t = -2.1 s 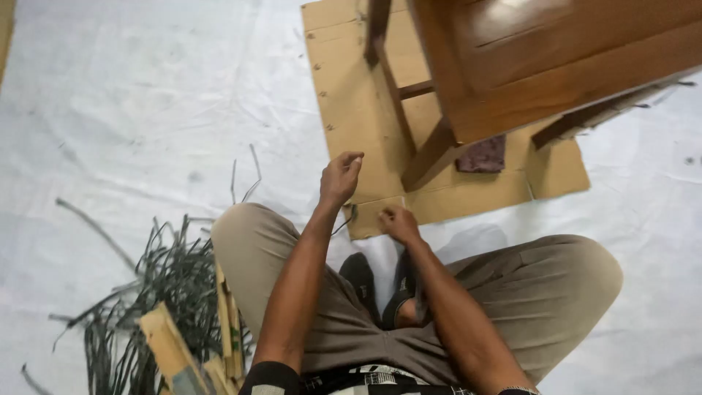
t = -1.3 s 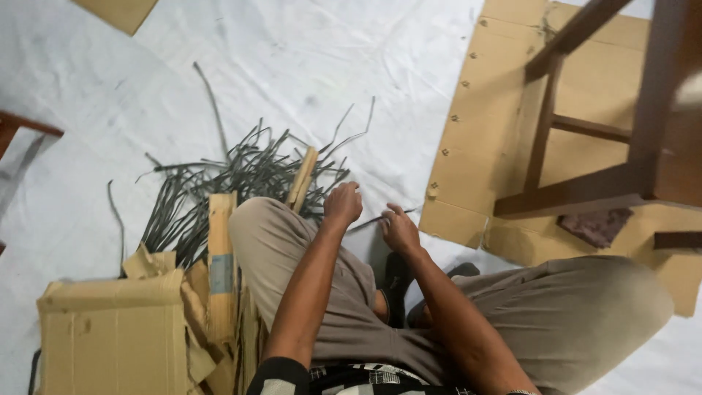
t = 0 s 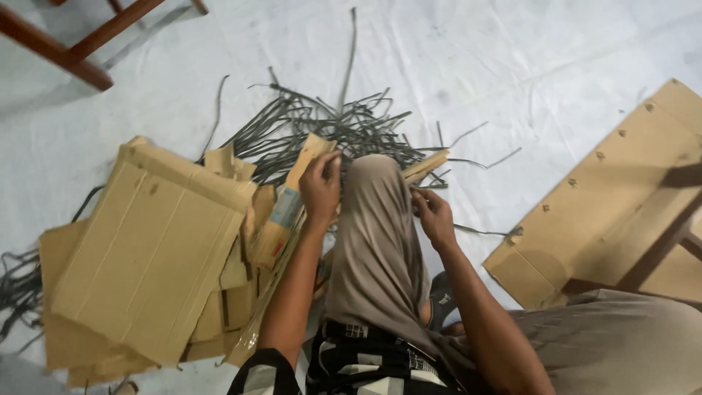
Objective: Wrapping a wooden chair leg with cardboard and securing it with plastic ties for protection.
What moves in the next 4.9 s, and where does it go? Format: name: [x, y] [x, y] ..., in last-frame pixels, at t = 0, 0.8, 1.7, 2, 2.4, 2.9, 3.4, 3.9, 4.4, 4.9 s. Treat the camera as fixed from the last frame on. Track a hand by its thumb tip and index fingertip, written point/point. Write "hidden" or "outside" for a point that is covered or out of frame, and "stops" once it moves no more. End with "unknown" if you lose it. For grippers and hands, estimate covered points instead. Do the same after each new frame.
cardboard strip with grey tape: [287, 205] [288, 206] [325, 172] [388, 150] [403, 159] stops
curved plain cardboard sleeve: [254, 329] [254, 329] [254, 329] [254, 329] [254, 329] [347, 254] [453, 200] outside outside outside
folded cardboard strip: [276, 280] [276, 280] [276, 280] [276, 280] [370, 221] [377, 212] stops
left hand: [336, 161]/[341, 153] [296, 227]/[293, 219] [324, 215]/[322, 193] [378, 192]/[381, 168] [373, 234]/[368, 228] [351, 270]/[350, 258] [436, 207]/[444, 192] [629, 239]/[655, 246] [661, 321]/[678, 314] [656, 315]/[681, 313]
right hand: [413, 195]/[409, 190] [405, 197]/[399, 203] [420, 212]/[421, 213] [438, 219]/[438, 218] [456, 225]/[455, 219] [464, 230]/[463, 218] [489, 225]/[493, 206] [622, 271]/[672, 249] [643, 353]/[679, 355] [652, 350]/[686, 358]

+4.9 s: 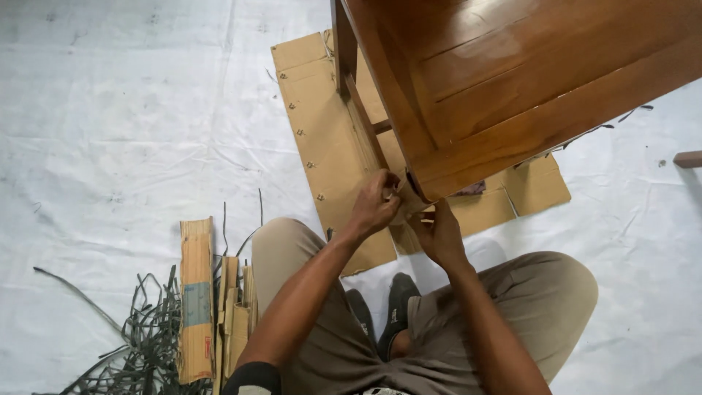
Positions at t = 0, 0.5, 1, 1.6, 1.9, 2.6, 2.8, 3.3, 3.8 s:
cardboard strip with grey tape: [196, 302] [196, 302] [196, 302] [196, 302] [196, 302] [196, 302] [171, 299] [176, 292] [194, 278]
curved plain cardboard sleeve: [410, 200] [404, 196] [416, 185] stops
narrow folded cardboard strip: [227, 305] [227, 305] [227, 305] [227, 305] [227, 305] [203, 292] [191, 292] [200, 279] [210, 269]
folded cardboard strip: [239, 329] [239, 329] [239, 329] [239, 329] [239, 329] [224, 314] [211, 317] [220, 282] [215, 276]
single black plastic tie: hidden hidden [320, 249] [320, 262] [295, 284] [288, 288] [287, 287] [291, 281] [291, 282]
left hand: [393, 198]/[397, 182] [367, 196]/[370, 177] [321, 244]/[323, 239] [306, 256]/[302, 249] [264, 283]/[263, 270] [239, 289]/[228, 282] [231, 295]/[209, 290] [218, 285]/[191, 289] [221, 291]/[203, 292]
right hand: [413, 217]/[429, 196] [401, 212]/[431, 190] [383, 246]/[397, 241] [325, 263]/[333, 250] [308, 277]/[315, 264] [307, 282]/[313, 269] [305, 282]/[312, 269] [309, 279]/[314, 267] [310, 277]/[314, 265]

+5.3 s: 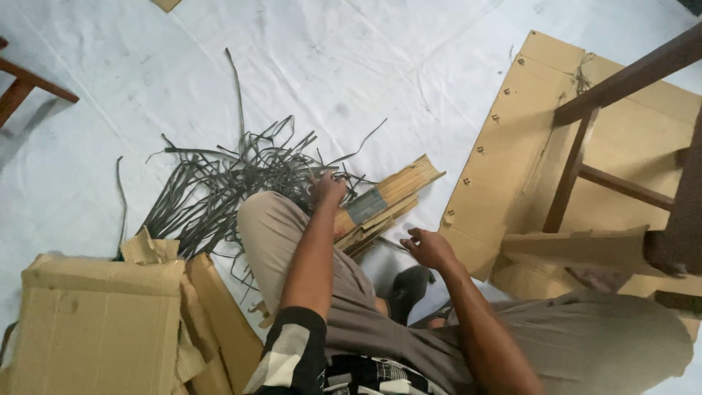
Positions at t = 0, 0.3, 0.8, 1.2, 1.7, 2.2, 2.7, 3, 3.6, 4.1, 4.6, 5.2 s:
single black plastic tie: [391, 244] [391, 244] [391, 244] [391, 244] [391, 244] [391, 244] [391, 244] [391, 244] [415, 239] [436, 229] [460, 231] [509, 255]
bunch of black plastic ties: [287, 170] [284, 168] [274, 154] [277, 156] [338, 162] [433, 188] stops
left hand: [340, 177]/[331, 169] [330, 179]/[328, 176] [303, 174]/[271, 152] [297, 171]/[262, 154] [370, 162]/[369, 153] [435, 221]/[456, 190] [387, 206]/[396, 192] [407, 210]/[411, 203] [414, 236]/[423, 233] [449, 223]/[444, 221] [471, 197]/[470, 198] [544, 263]/[542, 259]
right hand: [406, 242]/[410, 234] [407, 243]/[412, 235] [408, 240]/[413, 233] [405, 240]/[409, 232] [408, 248]/[413, 240] [434, 259]/[439, 251] [450, 251]/[454, 249] [450, 250]/[453, 243] [443, 251]/[439, 237] [449, 244]/[455, 242] [487, 266]/[485, 269] [524, 277]/[525, 268]

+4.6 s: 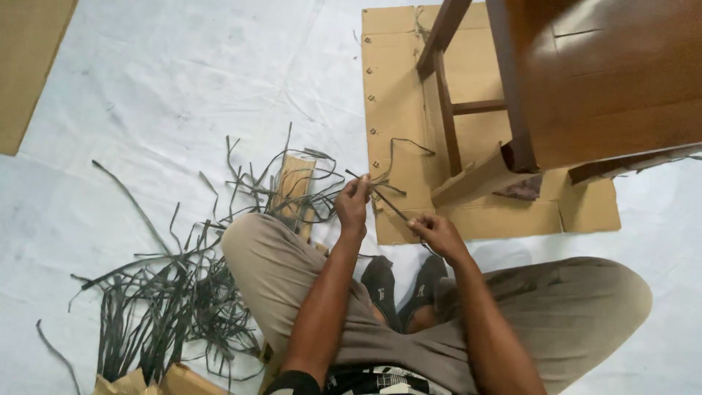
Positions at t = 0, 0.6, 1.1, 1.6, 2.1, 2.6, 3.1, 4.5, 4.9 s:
single black plastic tie: [392, 206] [437, 205] [467, 204] [512, 184] [484, 179] [457, 164] [457, 167] [451, 194] [461, 188]
left hand: [367, 178]/[369, 178] [447, 202]/[445, 199] [464, 186]/[452, 162] [480, 188]/[473, 144] [481, 189]/[475, 144] [468, 155]/[478, 144] [470, 148]/[476, 153] [462, 179]/[460, 182] [469, 190]/[467, 191]
right hand: [411, 227]/[413, 230] [439, 221]/[439, 213] [505, 216]/[499, 226] [550, 183]/[538, 193] [521, 177]/[507, 182] [468, 183]/[492, 176] [474, 178]/[494, 168] [484, 192]/[481, 193] [482, 190]/[480, 190]

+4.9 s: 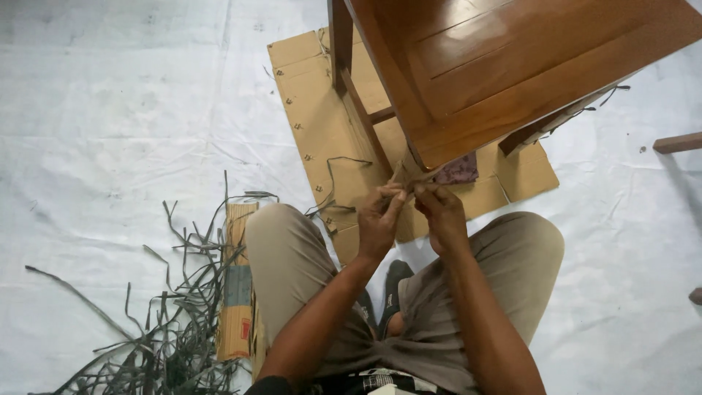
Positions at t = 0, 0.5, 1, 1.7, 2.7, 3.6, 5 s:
left hand: [403, 193]/[402, 194] [407, 197]/[405, 192] [406, 204]/[406, 198] [397, 204]/[392, 199] [398, 184]/[403, 185] [399, 199]/[401, 189] [388, 196]/[394, 189]
right hand: [417, 189]/[416, 190] [411, 191]/[413, 196] [404, 186]/[412, 191] [412, 195]/[412, 191] [406, 192]/[406, 192] [409, 195]/[408, 191] [431, 192]/[429, 191]

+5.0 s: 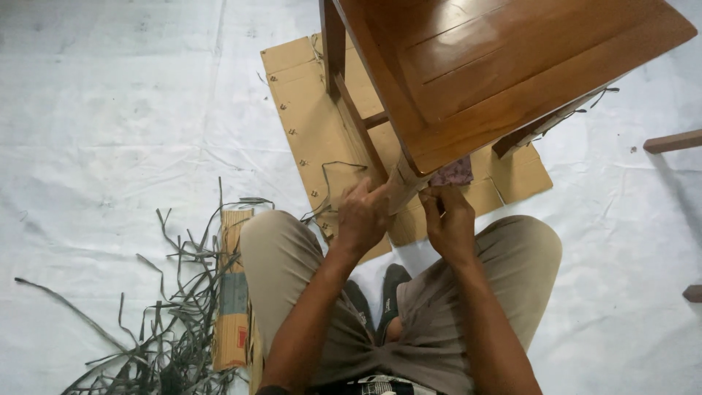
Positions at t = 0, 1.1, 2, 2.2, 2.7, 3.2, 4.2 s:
left hand: [385, 200]/[390, 192] [393, 196]/[391, 193] [399, 191]/[400, 189] stops
right hand: [427, 195]/[425, 194] [405, 195]/[404, 191] [408, 196]/[407, 193] [408, 195]/[409, 195] [406, 192]/[406, 188] [403, 193]/[401, 186] [405, 195]/[406, 190]

